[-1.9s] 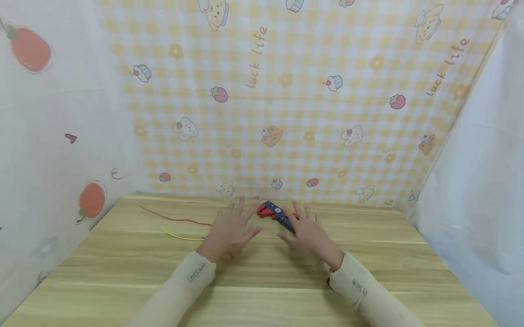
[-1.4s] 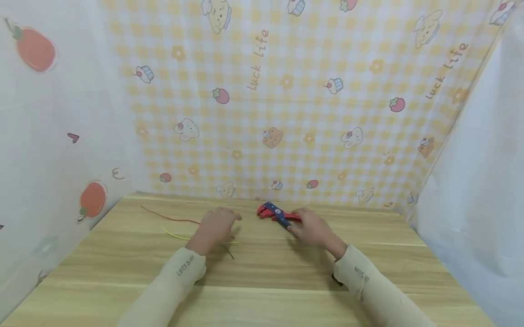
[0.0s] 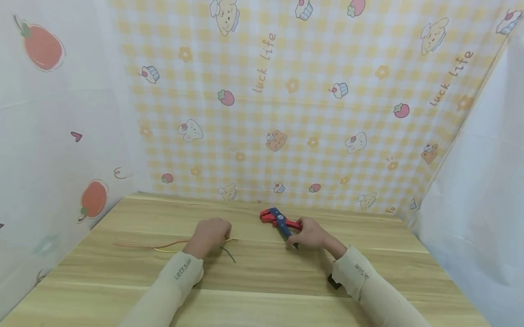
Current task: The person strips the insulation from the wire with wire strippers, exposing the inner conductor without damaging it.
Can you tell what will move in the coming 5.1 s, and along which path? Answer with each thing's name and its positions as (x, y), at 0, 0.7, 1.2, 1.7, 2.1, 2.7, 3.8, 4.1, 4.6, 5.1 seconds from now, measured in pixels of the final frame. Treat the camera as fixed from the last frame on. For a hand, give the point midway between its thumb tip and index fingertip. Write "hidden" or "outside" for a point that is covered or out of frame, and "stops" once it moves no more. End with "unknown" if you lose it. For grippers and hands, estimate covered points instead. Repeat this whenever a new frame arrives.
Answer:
red and blue wire stripper: (281, 221) (281, 230) (284, 227) (290, 222) (294, 221) (300, 228) (289, 237) stops
red wire: (176, 242) (182, 238) (194, 239) (205, 238) stops
left hand: (221, 240) (227, 234) (238, 230) (249, 223) (252, 223) (251, 223) (247, 219) stops
right hand: (288, 237) (289, 243) (291, 241) (297, 239) (299, 240) (298, 242) (280, 245) (279, 242) (276, 246) (278, 249)

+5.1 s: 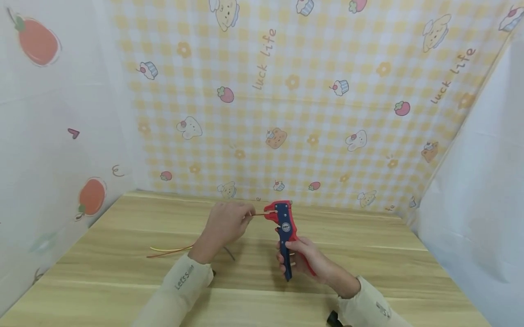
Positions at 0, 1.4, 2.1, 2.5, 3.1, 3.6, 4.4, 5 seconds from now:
red wire: (205, 240) (206, 240) (205, 241) (205, 241) (205, 242) (205, 246) (203, 252) (201, 247)
right hand: (278, 247) (279, 250) (280, 254) (281, 256) stops

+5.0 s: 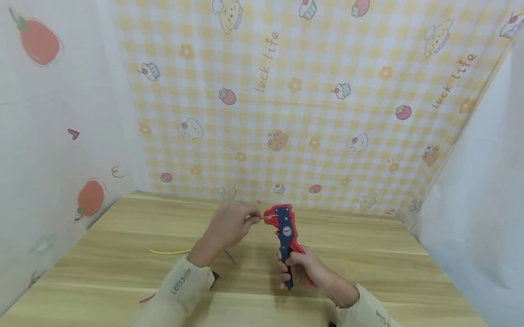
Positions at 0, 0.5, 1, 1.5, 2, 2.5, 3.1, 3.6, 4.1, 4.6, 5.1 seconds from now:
red wire: (202, 250) (202, 251) (203, 250) (203, 248) (204, 246) (205, 249) (200, 248) (202, 232) (209, 214) (210, 216) (208, 220)

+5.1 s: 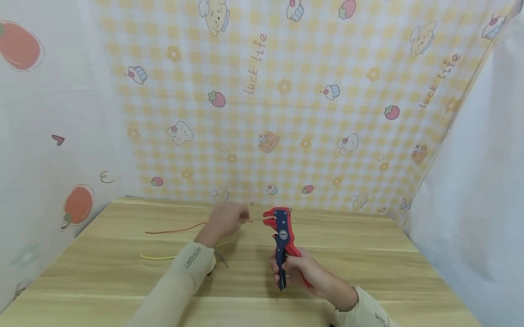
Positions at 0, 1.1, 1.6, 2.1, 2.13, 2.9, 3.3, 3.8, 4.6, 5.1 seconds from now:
yellow wire: (182, 255) (182, 255) (182, 255) (182, 255) (182, 255) (184, 254) (185, 256) (193, 255) (209, 241) (214, 239)
left hand: (244, 222) (245, 229) (241, 233) (228, 238) (227, 239) (219, 248) (222, 249) (231, 244) (247, 232) (248, 232)
right hand: (272, 262) (277, 266) (277, 267) (275, 268) (275, 268) (275, 270) (275, 270) (275, 272) stops

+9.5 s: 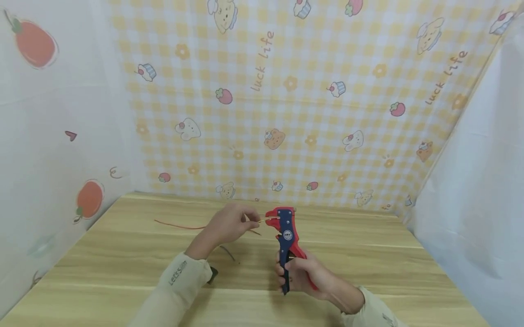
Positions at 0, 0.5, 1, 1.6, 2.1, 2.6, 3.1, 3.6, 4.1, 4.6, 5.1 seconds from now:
red and blue wire stripper: (288, 243) (294, 247) (289, 250) (289, 253) (290, 254) (289, 256) stops
yellow wire: (229, 229) (227, 226) (224, 221) (225, 219) (224, 223) (221, 225) stops
left hand: (256, 227) (254, 226) (249, 221) (249, 224) (249, 228) (246, 232) (245, 233) (244, 234) stops
right hand: (279, 264) (284, 268) (280, 271) (281, 274) (281, 275) (282, 277) (280, 278) (282, 280) stops

